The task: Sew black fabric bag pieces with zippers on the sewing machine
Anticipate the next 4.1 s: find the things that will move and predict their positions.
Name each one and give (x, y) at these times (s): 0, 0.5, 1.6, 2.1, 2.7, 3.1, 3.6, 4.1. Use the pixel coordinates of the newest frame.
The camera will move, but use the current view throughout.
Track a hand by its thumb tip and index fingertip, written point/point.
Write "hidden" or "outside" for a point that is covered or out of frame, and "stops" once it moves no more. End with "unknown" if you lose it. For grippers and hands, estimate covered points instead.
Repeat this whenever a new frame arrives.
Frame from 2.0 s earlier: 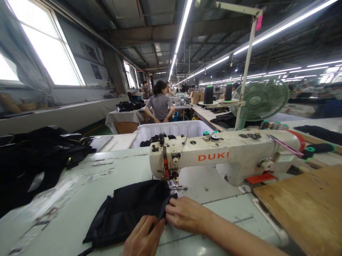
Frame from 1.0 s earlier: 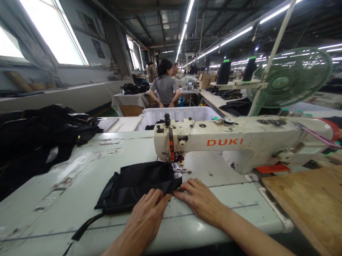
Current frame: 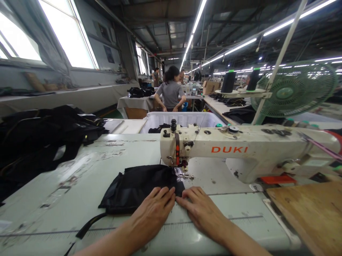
black fabric bag piece with zipper: (141, 188) (139, 188) (137, 187) (137, 186) (134, 181) (138, 175) (139, 173) (139, 171)
left hand: (165, 206)/(178, 198) (170, 207)/(178, 196) (171, 208)/(178, 199) (170, 211)/(182, 193) (168, 203)/(177, 188) (167, 195)/(178, 179) (166, 192)/(176, 179) (165, 189)/(175, 178)
right hand: (191, 205)/(177, 199) (191, 204)/(183, 194) (184, 200)/(177, 189) (182, 202)/(175, 188) (177, 194)/(173, 182) (178, 189)/(174, 177) (183, 185)/(176, 179) (178, 188)/(173, 178)

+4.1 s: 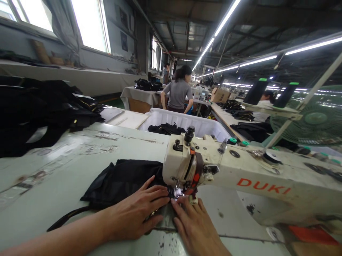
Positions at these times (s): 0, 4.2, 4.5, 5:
black fabric bag piece with zipper: (128, 183) outside outside hidden
right hand: (175, 216)/(171, 200) outside outside unknown

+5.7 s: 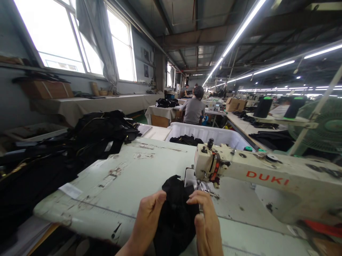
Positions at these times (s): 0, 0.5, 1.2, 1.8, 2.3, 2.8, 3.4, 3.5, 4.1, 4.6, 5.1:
black fabric bag piece with zipper: (176, 215) (184, 215) (187, 219) (184, 222) (182, 224) (181, 224) (177, 222) (178, 222) (177, 220) (160, 226) (170, 212)
left hand: (165, 193)/(160, 213) outside/(176, 218) (183, 215)/(186, 224) (182, 225)/(187, 217) (171, 222)/(179, 218) (168, 220)/(178, 214) (177, 223)/(177, 213) (175, 226)/(178, 216) (169, 216)/(172, 224) (189, 195)/(184, 197) (201, 192)/(197, 194)
right hand: (195, 215)/(189, 211) (190, 229)/(208, 244) (191, 233)/(202, 233) (189, 229)/(188, 232) (187, 225)/(187, 234) (182, 225)/(186, 238) (185, 225)/(185, 231) (186, 225)/(185, 234) (179, 244)/(185, 229) (180, 206)/(168, 208) (195, 214)/(197, 203)

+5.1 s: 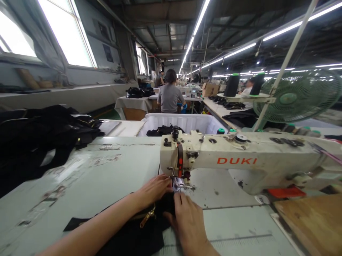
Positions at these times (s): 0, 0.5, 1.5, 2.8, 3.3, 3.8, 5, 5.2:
black fabric bag piece with zipper: (136, 226) (139, 222) (133, 198) (137, 194) stops
left hand: (174, 189)/(170, 191) (167, 197)/(176, 197) (168, 194)/(174, 192) (170, 200)/(173, 201) (168, 198)/(170, 202) (168, 199)/(171, 201) stops
right hand: (169, 214)/(171, 202) (165, 211)/(166, 200) (174, 198)/(171, 188) (174, 199)/(174, 199) (174, 196)/(175, 198) (172, 197)/(175, 199) (174, 196)/(174, 192) (174, 197)/(173, 199)

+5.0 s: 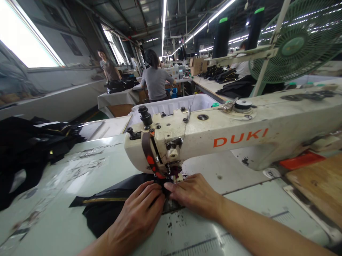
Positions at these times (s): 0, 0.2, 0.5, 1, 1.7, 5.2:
black fabric bag piece with zipper: (119, 203) (118, 202) (116, 203) (120, 203) (123, 195) hidden
left hand: (162, 201)/(167, 198) (163, 200)/(168, 198) (164, 201)/(170, 193) (160, 192)/(168, 188) (163, 185)/(167, 185) unknown
right hand: (170, 195)/(169, 189) (171, 195)/(170, 196) (174, 198)/(175, 203) (177, 201)/(177, 204) (175, 188)/(168, 185) unknown

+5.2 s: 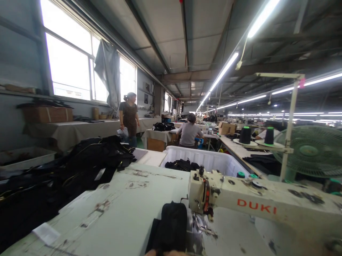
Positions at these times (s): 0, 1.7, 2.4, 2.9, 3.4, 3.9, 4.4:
black fabric bag piece with zipper: hidden hidden (173, 252) (180, 245) outside stops

